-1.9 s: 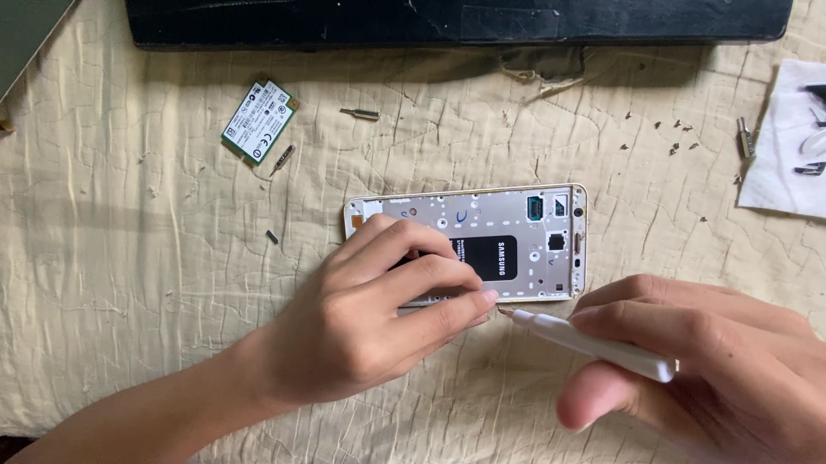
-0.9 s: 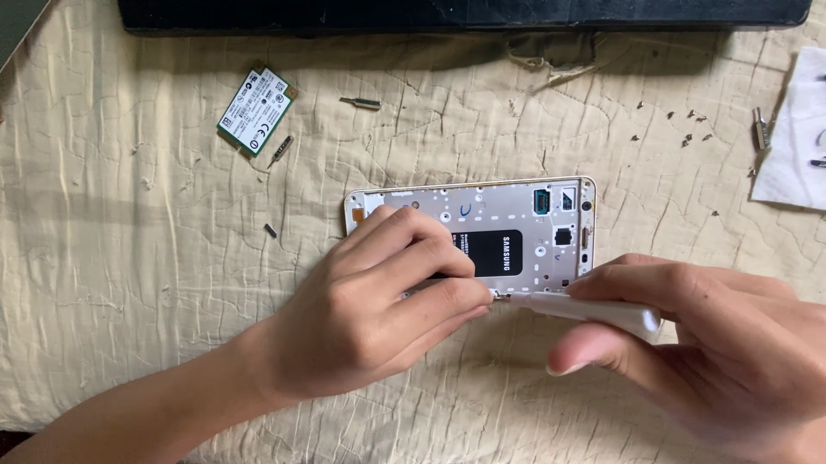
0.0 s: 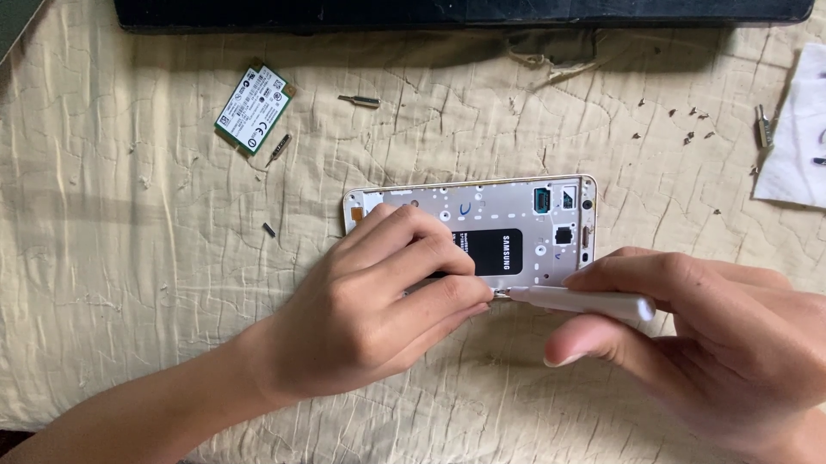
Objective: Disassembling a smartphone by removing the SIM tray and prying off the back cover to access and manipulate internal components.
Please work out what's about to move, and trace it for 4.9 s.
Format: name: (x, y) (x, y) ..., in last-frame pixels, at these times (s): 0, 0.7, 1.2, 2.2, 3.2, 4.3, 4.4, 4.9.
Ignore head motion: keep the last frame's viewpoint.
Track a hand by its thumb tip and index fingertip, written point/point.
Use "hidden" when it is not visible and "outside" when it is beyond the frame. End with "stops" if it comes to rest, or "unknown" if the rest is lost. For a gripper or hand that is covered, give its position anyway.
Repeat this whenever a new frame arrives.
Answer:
white precision screwdriver: (577, 302) (574, 316) (568, 325) (583, 279) (583, 278) (596, 303) (595, 303) (618, 328)
left hand: (489, 284)/(472, 292) (490, 286)/(473, 289) (490, 286)/(472, 293) (487, 277)/(471, 293) (489, 276)/(479, 285) (493, 289)/(479, 290) (495, 294)/(480, 290) (483, 326)/(489, 304)
right hand: (554, 346)/(595, 275) (533, 373)/(585, 293) (527, 378)/(569, 300) (567, 323)/(598, 262) (568, 321)/(598, 261) (596, 358)/(601, 282) (593, 358)/(597, 277) (620, 385)/(606, 323)

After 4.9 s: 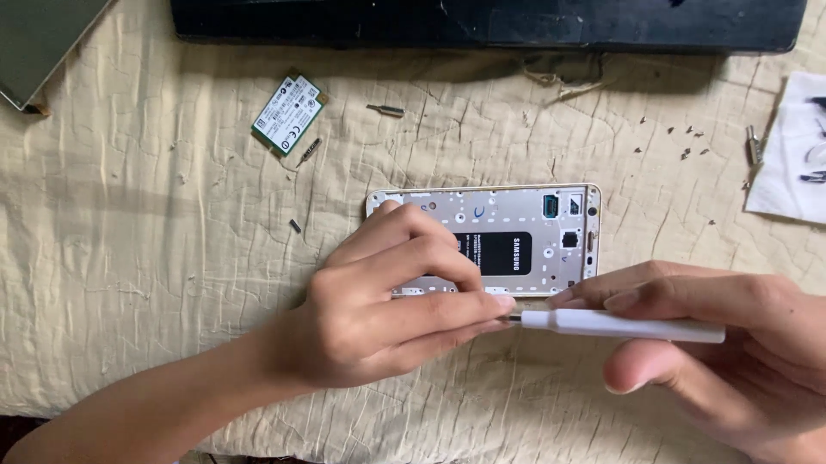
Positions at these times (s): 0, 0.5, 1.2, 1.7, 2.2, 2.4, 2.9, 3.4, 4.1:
white precision screwdriver: (617, 326) (638, 343) (616, 317) (676, 326) (643, 323) (638, 323) (604, 311) (602, 317) (600, 325)
left hand: (496, 319)/(501, 299) (494, 339)/(496, 313) (504, 321)/(501, 285) (515, 348)/(503, 274) (515, 317)/(501, 285) (514, 314)/(501, 284) (627, 377)/(603, 291) (586, 314)/(597, 320) (548, 300)/(627, 300)
right hand: (618, 377)/(606, 323) (644, 401)/(668, 324) (607, 358)/(643, 299) (613, 320)/(659, 312) (584, 309)/(630, 316) (581, 311)/(625, 313) (562, 347)/(629, 318) (584, 361)/(626, 342) (579, 333)/(652, 347)

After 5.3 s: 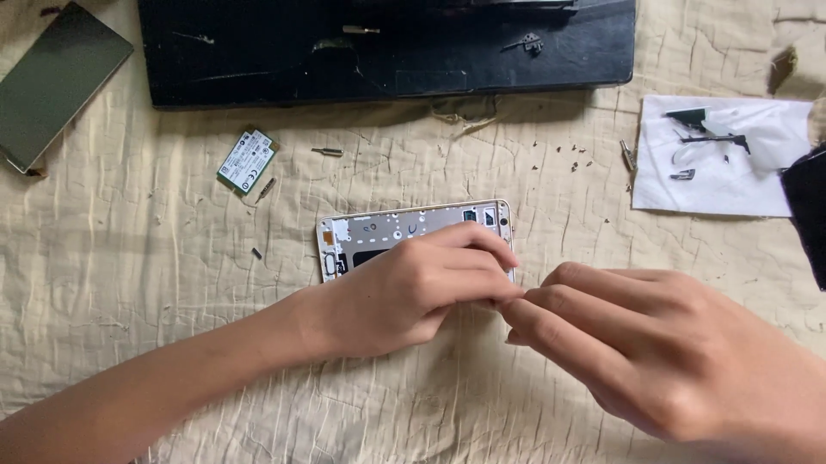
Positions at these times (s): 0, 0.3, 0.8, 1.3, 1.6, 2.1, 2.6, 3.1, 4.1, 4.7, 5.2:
white precision screwdriver: (491, 307) (489, 306) (496, 301) (495, 300) (495, 300) (492, 298) (490, 296) (604, 260) (580, 243) (581, 235) (565, 233)
tiny metal screw: hidden hidden hidden hidden hidden hidden hidden hidden (499, 270) (497, 242) (484, 225)
left hand: (485, 292)/(512, 300) (497, 311)/(502, 300) (493, 312)/(521, 300) (495, 298)/(520, 309) (509, 316)/(504, 295) (488, 296)/(518, 296) (431, 281)/(531, 245) (459, 283)/(535, 236) (509, 290)/(502, 272) (494, 262)/(502, 243) (481, 240)/(487, 222)
right hand: (525, 347)/(495, 301) (458, 331)/(520, 325) (505, 341)/(514, 306) (519, 349)/(505, 304) (498, 339)/(511, 316) (521, 404)/(499, 308) (512, 313)/(514, 334) (578, 276)/(577, 273) (577, 241)/(575, 241) (583, 243)/(586, 228) (559, 251)/(586, 231)

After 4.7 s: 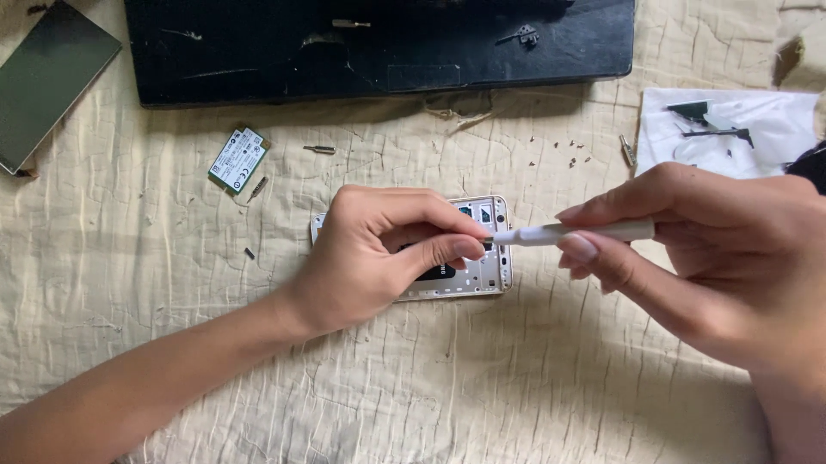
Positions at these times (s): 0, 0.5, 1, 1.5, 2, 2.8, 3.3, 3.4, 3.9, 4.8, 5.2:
white precision screwdriver: (568, 233) (552, 231) (548, 232) (599, 258) (568, 299) (561, 298) (552, 302) (548, 302) (545, 283) (552, 310) (545, 300)
tiny metal screw: (484, 240) (471, 223) (495, 247) (521, 272) (507, 288) (509, 286) (507, 285) hidden hidden hidden hidden
left hand: (481, 260)/(490, 241) (468, 238)/(475, 220) (472, 246)/(476, 226) (483, 260)/(490, 201) (483, 255)/(504, 237) (481, 252)/(502, 239) (506, 297)/(516, 266) (512, 310)/(521, 280) (528, 291)/(531, 291) (524, 292)/(526, 298) (543, 322)/(546, 289)
right hand: (570, 241)/(573, 226) (546, 249)/(573, 229) (538, 249)/(569, 229) (565, 251)/(594, 252) (522, 298)/(568, 303) (520, 299)/(565, 302) (512, 310)/(559, 312) (501, 324)/(571, 320) (526, 369)/(536, 279) (520, 339)/(557, 307) (545, 315)/(560, 293)

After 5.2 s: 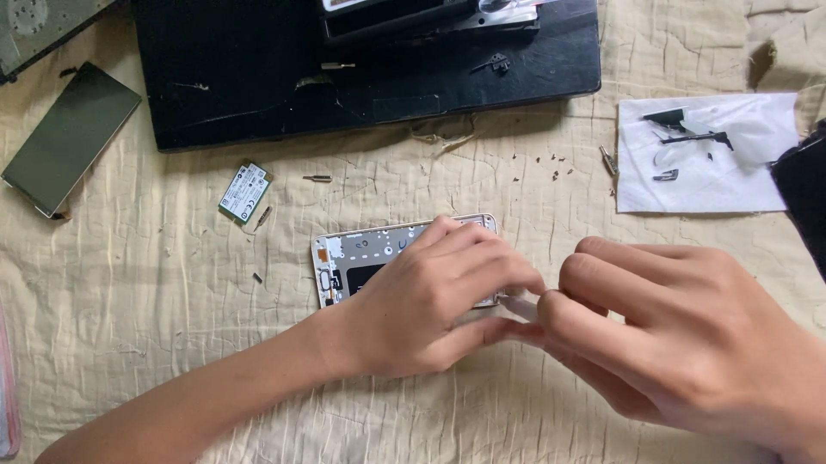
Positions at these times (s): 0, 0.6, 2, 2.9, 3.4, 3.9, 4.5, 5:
white precision screwdriver: (525, 308) (525, 310) hidden (500, 309) hidden hidden hidden (668, 163)
left hand: (528, 329)/(530, 297) (503, 288)/(522, 302) (502, 308)/(509, 309) (510, 322)/(515, 301) (512, 306)/(524, 295) (513, 314)/(515, 296) (509, 308)/(515, 294) (508, 298)/(519, 285)
right hand: (527, 322)/(538, 300) (527, 349)/(522, 295) (485, 338)/(526, 314) (486, 325)/(535, 341) (529, 330)/(510, 318) (523, 304)/(527, 323) (513, 304)/(532, 341) (656, 146)/(658, 151)

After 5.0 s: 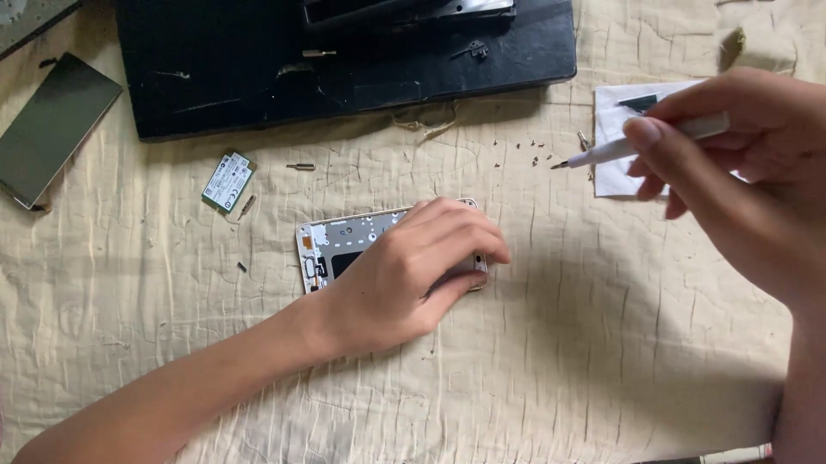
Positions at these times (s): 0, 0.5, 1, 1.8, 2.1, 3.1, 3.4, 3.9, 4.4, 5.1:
white precision screwdriver: (641, 143) (565, 145) (540, 203) (534, 211) (532, 216) (526, 209) (519, 207) (534, 197) (541, 208) (504, 200)
tiny metal screw: (497, 165) (494, 163) (471, 223) (455, 209) (454, 211) (448, 207) (446, 205) (450, 201) (481, 219) hidden
left hand: (491, 278)/(501, 264) (475, 254)/(489, 243) (474, 236)/(466, 227) (448, 219)/(452, 204) (449, 220)/(453, 206) (442, 215)/(446, 202) (440, 213)/(444, 200) (454, 234)/(449, 175) (411, 185)/(450, 161) (426, 193)/(458, 167)
right hand: (629, 126)/(632, 131) (560, 136)/(567, 151) (535, 194)/(542, 205) (529, 224)/(552, 204) (524, 230)/(553, 210) (520, 216)/(542, 207) (517, 214)/(536, 205) (534, 192)/(541, 182) (534, 202)/(550, 186) (482, 204)/(507, 196)

